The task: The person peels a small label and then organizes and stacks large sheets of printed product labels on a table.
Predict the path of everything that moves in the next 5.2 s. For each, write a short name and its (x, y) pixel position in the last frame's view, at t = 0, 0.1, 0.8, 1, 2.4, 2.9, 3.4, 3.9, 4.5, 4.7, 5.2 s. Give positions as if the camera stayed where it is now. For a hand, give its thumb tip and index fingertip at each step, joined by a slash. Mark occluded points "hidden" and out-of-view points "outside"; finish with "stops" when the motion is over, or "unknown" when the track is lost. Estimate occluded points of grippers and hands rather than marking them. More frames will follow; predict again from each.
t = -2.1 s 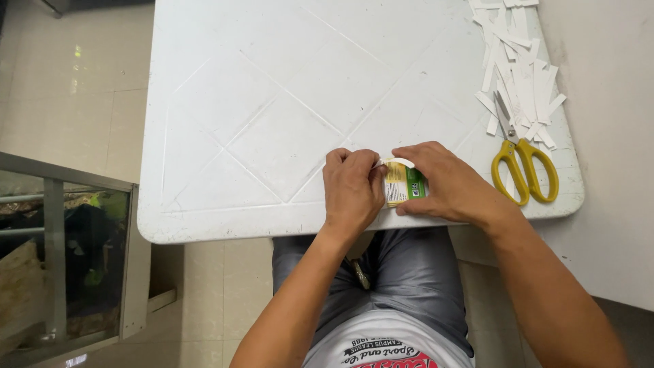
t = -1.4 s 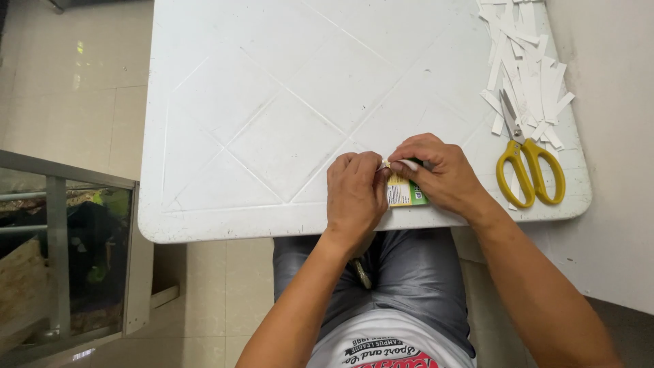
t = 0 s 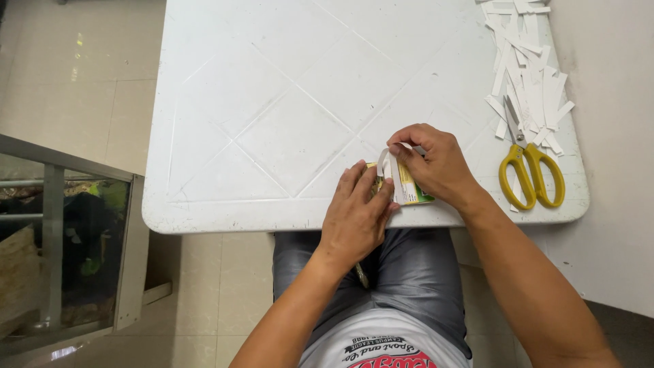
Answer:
bundle of green and yellow labels with white paper band: (399, 184) (397, 185) (398, 183) (394, 183) (393, 181) (394, 180) (397, 180) (403, 186) (401, 201) (401, 205) (398, 214)
left hand: (398, 202)/(392, 178) (398, 202)/(392, 180) (394, 207)/(393, 185) (393, 206)/(394, 184) (392, 206)/(393, 195) (397, 199)/(384, 193) (400, 203)/(380, 164) (399, 204)/(394, 169) (397, 202)/(383, 170) (391, 209)/(394, 186) (389, 222)/(392, 221)
right hand: (393, 145)/(391, 145) (393, 147)/(389, 148) (395, 145)/(393, 145) (393, 143)/(390, 144) (389, 147)/(390, 147) (387, 147)/(388, 149) (390, 149)/(384, 145) (403, 154)/(392, 149) (412, 182)/(410, 183) (412, 194)/(410, 199) (404, 225)/(407, 225)

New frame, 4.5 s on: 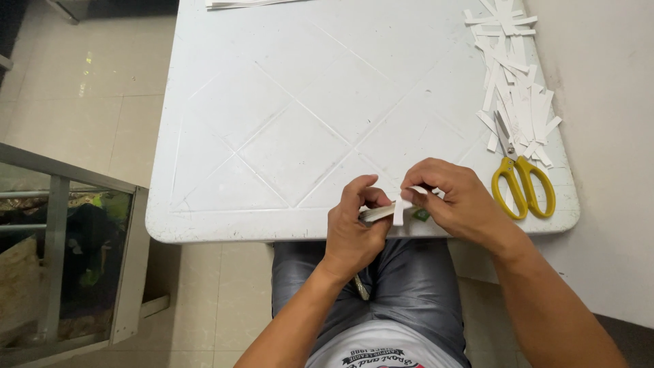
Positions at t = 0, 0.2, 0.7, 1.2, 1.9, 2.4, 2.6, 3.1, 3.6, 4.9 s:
bundle of green and yellow labels with white paper band: (394, 210) (394, 214) (393, 223) (393, 226) (392, 226) (393, 226) (392, 226) (396, 222) (384, 193) (118, 56)
left hand: (391, 211)/(376, 180) (386, 218)/(387, 195) (383, 230)/(386, 229) (386, 235)/(388, 231) (384, 233)/(387, 234) (384, 234)/(388, 231) (384, 234)/(388, 233) (380, 228)/(387, 218) (376, 205)/(359, 166) (104, 70)/(84, 75)
right hand: (405, 191)/(402, 193) (404, 203)/(403, 208) (398, 234)/(401, 233) (398, 228)/(401, 222) (393, 215)/(395, 213) (399, 209)/(398, 212) (397, 211)/(399, 215) (418, 197)/(407, 191) (409, 206)/(414, 166) (410, 201)/(410, 182)

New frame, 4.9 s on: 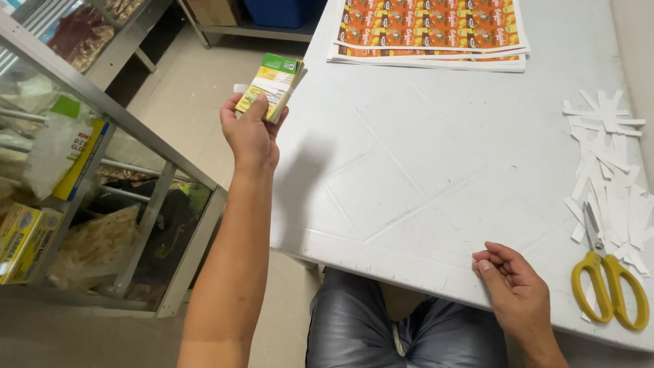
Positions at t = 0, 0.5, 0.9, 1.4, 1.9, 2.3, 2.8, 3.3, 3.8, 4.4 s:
bundle of green and yellow labels with white paper band: (270, 88) (305, 116) (305, 116) (302, 114) stops
orange Taro Chips front-label sheet: (429, 18) (429, 18) (429, 18) (429, 18) (429, 18) (429, 18) (429, 18) (429, 18) outside outside
left hand: (262, 96)/(244, 97) (279, 156)/(259, 147) (311, 135)/(307, 122) (334, 120)/(325, 104) (337, 123)/(319, 103) (362, 113)/(349, 94) (364, 70)/(354, 64) (437, 72)/(428, 56) (437, 75)/(426, 61) (422, 60)/(418, 65)
right hand: (482, 265)/(484, 247) (483, 264)/(483, 247) (496, 275)/(495, 259) (493, 297)/(495, 275) unknown

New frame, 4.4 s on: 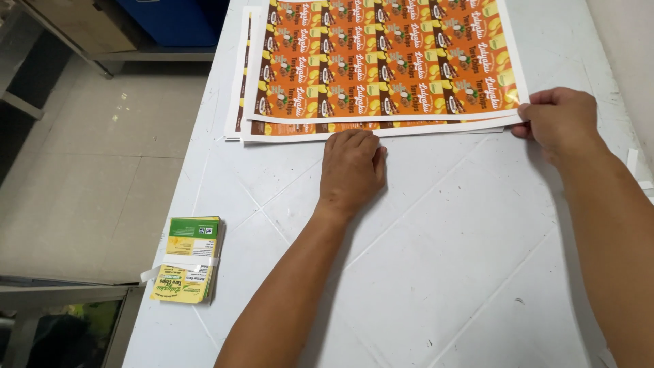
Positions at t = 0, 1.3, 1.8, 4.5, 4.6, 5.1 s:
orange Taro Chips front-label sheet: (386, 53) (402, 79) (485, 218) outside outside outside
left hand: (382, 150)/(376, 156) (372, 158)/(380, 152) (269, 331)/(276, 298) outside outside outside
right hand: (523, 111)/(529, 104) (548, 150)/(562, 149) (638, 342)/outside outside outside outside

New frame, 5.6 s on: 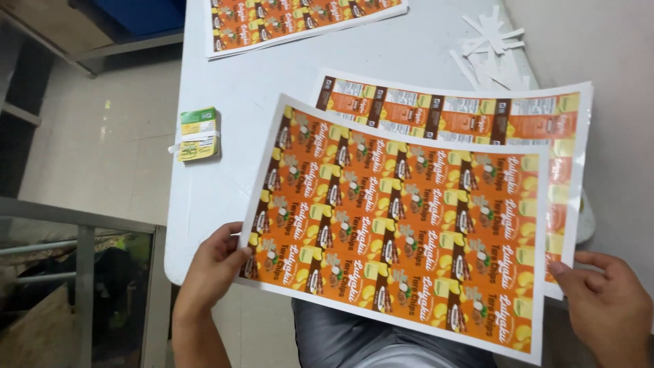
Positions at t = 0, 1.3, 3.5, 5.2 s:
orange Taro Chips front-label sheet: (399, 230) (398, 233) (391, 222) (361, 235)
orange nutrition-label sheet: (455, 125) (393, 136) (345, 130) (348, 123)
left hand: (248, 246)/(250, 230) (241, 255)/(236, 245) (229, 247)/(234, 253) unknown
right hand: (556, 260)/(576, 264) (528, 250)/(509, 248) (531, 211)/(547, 191) (496, 267)/(504, 257)

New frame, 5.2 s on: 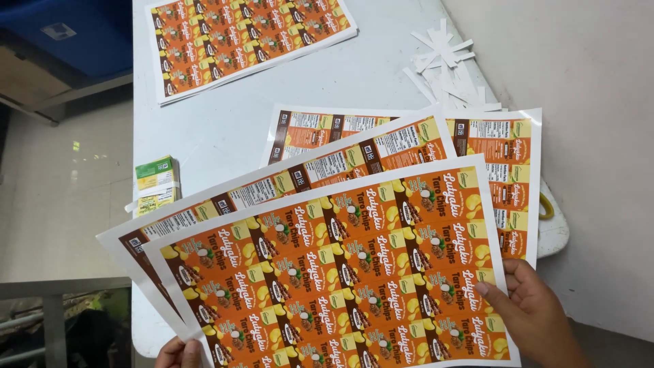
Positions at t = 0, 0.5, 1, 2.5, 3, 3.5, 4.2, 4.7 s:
orange Taro Chips front-label sheet: (342, 281) (348, 282) (292, 187) hidden hidden (215, 248) (344, 259) (326, 241)
orange nutrition-label sheet: (296, 184) (300, 183) (13, 108) hidden hidden hidden hidden hidden
orange nutrition-label sheet: (490, 174) (490, 174) (490, 174) (405, 213) (405, 213) (438, 218) (464, 327) hidden
right hand: (481, 287)/(486, 273) (484, 287)/(488, 272) (491, 206)/(506, 169) (512, 294)/(504, 268) (512, 296)/(505, 266) (517, 297)/(503, 270) (488, 270)/(485, 260) (371, 46)/(376, 55)

